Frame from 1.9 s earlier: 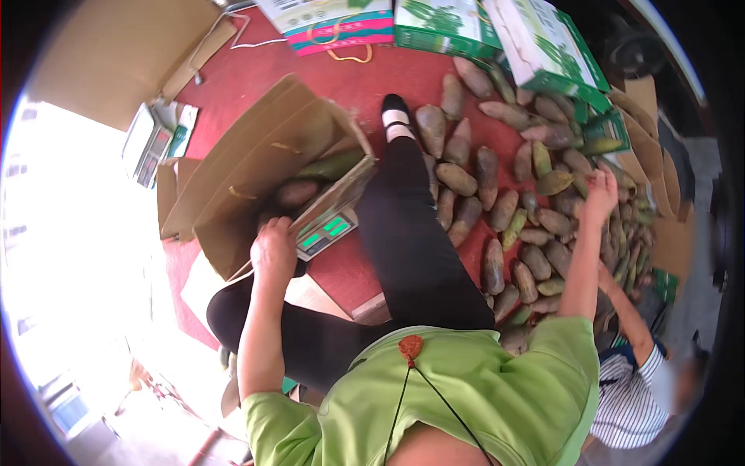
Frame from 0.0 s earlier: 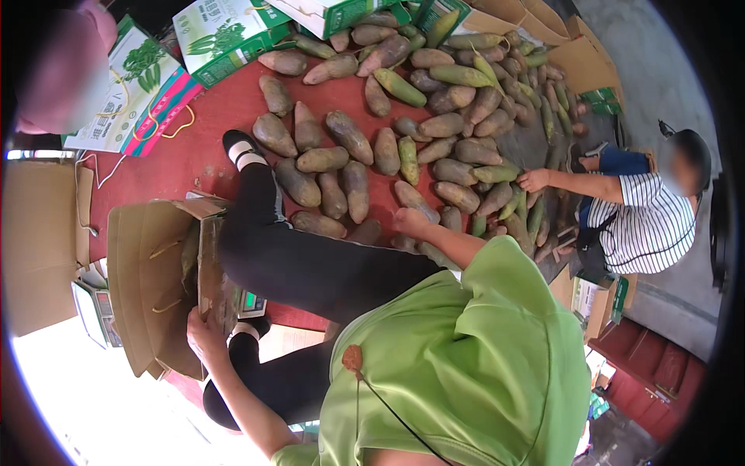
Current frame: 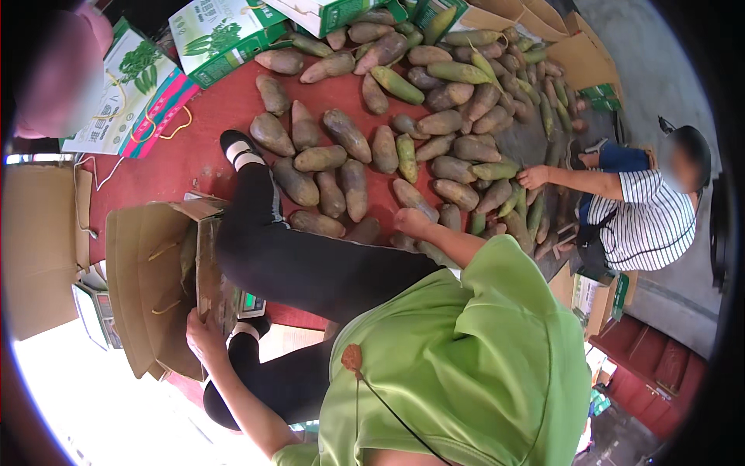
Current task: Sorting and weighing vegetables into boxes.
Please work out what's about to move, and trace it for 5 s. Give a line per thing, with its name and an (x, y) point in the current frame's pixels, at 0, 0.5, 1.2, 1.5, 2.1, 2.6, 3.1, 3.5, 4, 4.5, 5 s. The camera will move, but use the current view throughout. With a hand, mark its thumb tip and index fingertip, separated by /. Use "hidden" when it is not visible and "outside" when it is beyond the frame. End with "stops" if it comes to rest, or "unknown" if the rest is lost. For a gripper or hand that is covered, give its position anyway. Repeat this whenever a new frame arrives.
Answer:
open cardboard box with yellow handles: (172, 285) (166, 285) (160, 279) (159, 282) (166, 284) (174, 276) (164, 271) (167, 288) (165, 288) (162, 286) (169, 282)
dull green-brown radish: (434, 253) (434, 253) (434, 253) (431, 250) (429, 230) (376, 142) (132, 330) hidden hidden hidden hidden
left hand: (208, 314)/(201, 310) (207, 317)/(197, 310) (204, 316)/(190, 313) (202, 321)/(185, 316) (206, 315)/(196, 310) (213, 312)/(208, 307) (214, 308)/(212, 301) (212, 309)/(201, 304) (206, 316)/(198, 310) (205, 323)/(193, 316) (209, 324)/(201, 317)
right hand: (396, 224)/(395, 222) (435, 233)/(432, 231) (448, 261)/(450, 259) (433, 266)/(438, 250) (428, 249)/(436, 226) (375, 156)/(378, 121) (156, 319)/(125, 312) (163, 320)/(144, 305) (421, 147)/(421, 141) (411, 171)/(417, 165) (403, 168)/(414, 166)

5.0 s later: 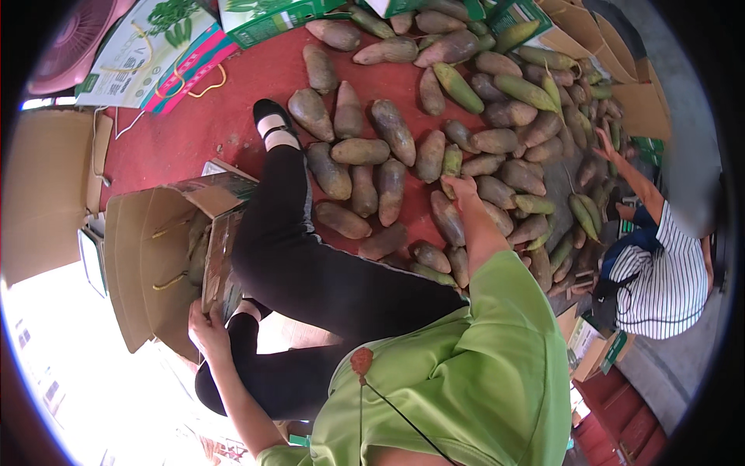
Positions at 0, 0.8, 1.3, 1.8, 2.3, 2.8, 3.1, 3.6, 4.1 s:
open cardboard box with yellow handles: (175, 262) (174, 265) (176, 267) (167, 275) (180, 265) (175, 268) (175, 263) (181, 255) (174, 267)
mottled yellow-green radish: (452, 167) (439, 161) (194, 188) (196, 271) (203, 259) stops
purple-brown radish: (431, 156) (431, 156) (431, 156) (431, 156) (431, 156) (431, 156) (431, 156) (434, 148) (439, 171)
left hand: (211, 310)/(204, 302) (221, 306)/(218, 300) (224, 305)/(221, 304) (223, 305)/(217, 302) (218, 308)/(208, 296) (215, 311)/(205, 299) (216, 312)/(204, 299) (219, 324)/(205, 312) (213, 329)/(200, 321)
right hand: (442, 174)/(454, 174) (450, 166)/(446, 162) (193, 229)/(175, 187) (186, 293)/(168, 273) (391, 151)/(394, 136) (442, 202)/(451, 195) (432, 175)/(451, 161) (421, 160)/(454, 145) (442, 163)/(446, 157)

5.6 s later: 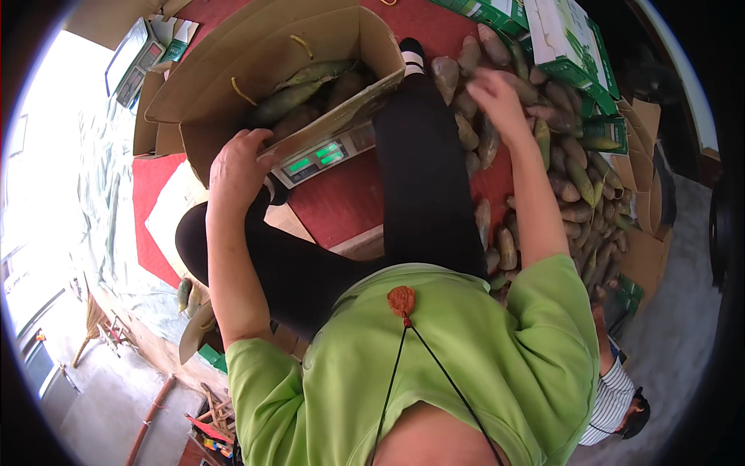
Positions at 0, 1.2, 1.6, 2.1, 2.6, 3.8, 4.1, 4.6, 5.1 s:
open cardboard box with yellow handles: (279, 93) (259, 92) (276, 89) (310, 64) (299, 69) (200, 286) (207, 277) (194, 287) (193, 296)
left hand: (270, 157)/(267, 138) (247, 137)/(234, 123) (185, 148)/(168, 147) (196, 198)/(197, 199) (213, 149)/(215, 147) (194, 322)/(194, 323) (183, 327)/(184, 329) (235, 243)/(228, 257) (243, 267)/(235, 272)
right hand: (470, 87)/(473, 71) (481, 73)/(479, 85) (389, 29)/(421, 42) (393, 35)/(420, 29) (400, 20)/(422, 21) (210, 268)/(223, 255) (157, 227)/(173, 212) (279, 95)/(301, 102) (401, 43)/(406, 57)

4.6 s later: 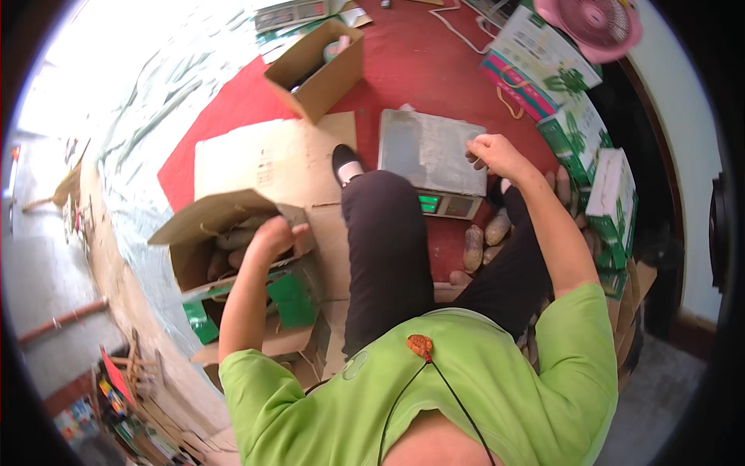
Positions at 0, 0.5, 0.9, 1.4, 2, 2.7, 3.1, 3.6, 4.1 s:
open cardboard box with yellow handles: (233, 242) (216, 251) (241, 233) hidden hidden hidden hidden hidden hidden
green and white radish gift box: (612, 204) (612, 204) (612, 204) (612, 204) (612, 204) (612, 204) (612, 196) (612, 198) (614, 225)
left hand: (310, 228)/(285, 237) (284, 255)/(269, 255) (314, 262)/(297, 259) (379, 229)/(377, 230) (418, 192)/(414, 192) (446, 167)/(440, 166) (449, 161)/(442, 159) (456, 154)/(448, 150) (469, 153)/(460, 145)
right hand: (465, 143)/(468, 158) (556, 169)/(548, 176) (558, 225)/(551, 231) (543, 240)/(536, 244) (573, 236)/(574, 233) (584, 213)/(590, 210) (595, 230)/(599, 235) (591, 220)/(592, 221) (588, 244)/(589, 250)

